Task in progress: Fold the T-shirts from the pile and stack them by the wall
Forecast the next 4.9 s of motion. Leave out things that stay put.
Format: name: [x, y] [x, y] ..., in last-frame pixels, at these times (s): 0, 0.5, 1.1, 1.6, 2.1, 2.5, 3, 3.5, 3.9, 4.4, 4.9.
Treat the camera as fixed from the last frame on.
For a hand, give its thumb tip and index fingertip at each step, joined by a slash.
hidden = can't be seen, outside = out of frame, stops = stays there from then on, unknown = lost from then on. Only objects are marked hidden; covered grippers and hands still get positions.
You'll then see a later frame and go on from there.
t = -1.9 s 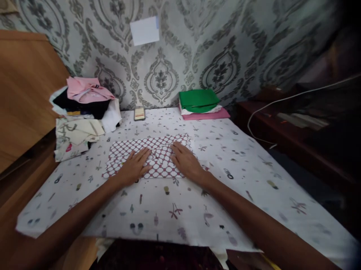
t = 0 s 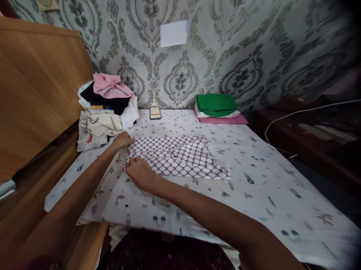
white T-shirt with red lattice pattern: [171, 157] [173, 156] [172, 157] [171, 156] [170, 156] [171, 155] [171, 157] [171, 156] [181, 155] [186, 156] [186, 157]
left hand: [134, 141]/[130, 142] [138, 140]/[139, 138] [168, 165]/[162, 161] [137, 162]/[133, 161] [132, 158]/[128, 161] [130, 160]/[128, 160] [126, 154]/[125, 152] [135, 140]/[132, 139] [148, 131]/[149, 128] [173, 142]/[170, 141] [168, 138]/[169, 135]
right hand: [130, 168]/[128, 168] [131, 173]/[129, 173] [179, 155]/[175, 152] [178, 156]/[175, 152] [168, 168]/[172, 152] [167, 170]/[161, 162] [133, 185]/[134, 171] [128, 167]/[126, 166] [154, 165]/[152, 164] [175, 172]/[174, 167] [175, 172]/[172, 164]

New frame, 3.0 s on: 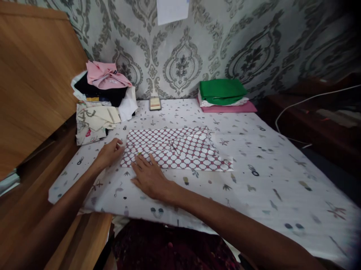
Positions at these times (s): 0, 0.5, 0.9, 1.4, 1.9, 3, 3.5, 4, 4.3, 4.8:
white T-shirt with red lattice pattern: [170, 149] [171, 148] [180, 147] [186, 148] [186, 148] [180, 150] stops
left hand: [124, 147]/[123, 145] [133, 132]/[130, 132] [146, 123]/[147, 119] [173, 133]/[169, 132] [167, 130]/[168, 127] [155, 133]/[155, 128] [156, 132]/[155, 132] [156, 132]/[157, 129] [157, 133]/[153, 132] [152, 133]/[149, 130]
right hand: [131, 177]/[132, 164] [126, 160]/[124, 159] [152, 158]/[150, 156] [173, 165]/[173, 159] [174, 164]/[171, 157] [166, 137]/[165, 131] stops

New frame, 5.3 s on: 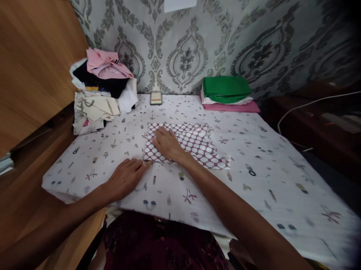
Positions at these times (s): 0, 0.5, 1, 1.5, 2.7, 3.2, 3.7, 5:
white T-shirt with red lattice pattern: [182, 145] [181, 146] [181, 145] [183, 146] [208, 145] [206, 146] [198, 146] [204, 145]
left hand: [140, 170]/[149, 164] [135, 170]/[145, 161] [136, 159]/[138, 158] [156, 138]/[148, 139] [213, 139]/[211, 130] [214, 146]/[214, 135] [184, 123]/[183, 121] [192, 168]/[195, 168]
right hand: [153, 137]/[154, 132] [149, 142]/[152, 133] [149, 142]/[153, 133] [164, 127]/[162, 123] [241, 121]/[210, 119] [215, 125]/[207, 118] [203, 132]/[201, 125] [199, 137]/[197, 129]

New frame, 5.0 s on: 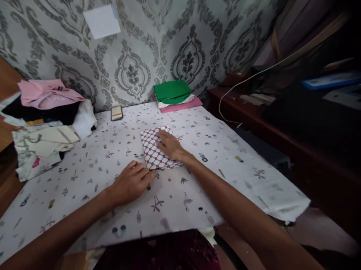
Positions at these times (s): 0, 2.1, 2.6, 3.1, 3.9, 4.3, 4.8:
white T-shirt with red lattice pattern: [160, 149] [168, 139] [178, 96] [173, 88] [175, 86] [171, 87] [171, 87]
cream T-shirt with dark lettering: [48, 139] [48, 139] [48, 139] [48, 139] [48, 139] [54, 139] [62, 138]
left hand: [149, 176]/[153, 174] [155, 131]/[156, 134] [163, 99]/[160, 88] [163, 93]/[157, 85] [149, 113]/[151, 108] [65, 135]/[69, 128] [60, 134]/[63, 130]
right hand: [157, 142]/[155, 134] [188, 133]/[185, 136] [197, 98]/[193, 90] [190, 88]/[187, 84] [166, 91]/[166, 87] [160, 124]/[157, 125] [128, 147]/[127, 149]

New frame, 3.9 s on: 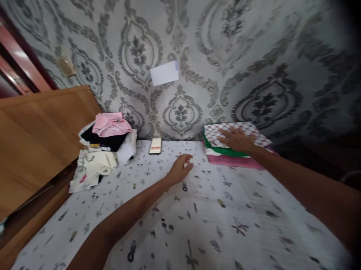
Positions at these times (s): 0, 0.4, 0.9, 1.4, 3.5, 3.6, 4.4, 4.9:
cream T-shirt with dark lettering: [99, 161] [97, 162] [100, 165] [155, 221] [149, 245] [137, 251] [144, 244] [151, 236]
left hand: [190, 164]/[193, 158] [105, 165]/[111, 157] [101, 166]/[105, 161] [132, 215]/[137, 210] [112, 218]/[117, 211] [102, 221]/[107, 213] [123, 188]/[123, 187] [144, 212]/[151, 199]
right hand: [218, 137]/[220, 131] [203, 188]/[198, 185] [151, 229]/[150, 220] [177, 219]/[182, 203] outside outside [196, 218]/[193, 217] [160, 218]/[156, 203]

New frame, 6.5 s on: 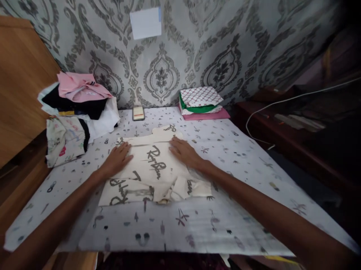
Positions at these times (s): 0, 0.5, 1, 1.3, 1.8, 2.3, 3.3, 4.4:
cream T-shirt with dark lettering: [153, 169] [151, 173] [156, 194] [157, 195] [156, 191] [156, 187] [153, 187] [154, 198]
left hand: [133, 156]/[133, 147] [119, 203]/[120, 204] [134, 236]/[133, 230] [178, 205]/[179, 186] [131, 189]/[132, 169] [139, 158]/[137, 145] [122, 142]/[121, 144] [118, 163]/[120, 162]
right hand: [169, 149]/[167, 145] [195, 204]/[194, 209] outside [176, 196]/[168, 181] [190, 193]/[187, 175] [170, 151]/[170, 142] [179, 127]/[179, 125] [196, 166]/[188, 166]

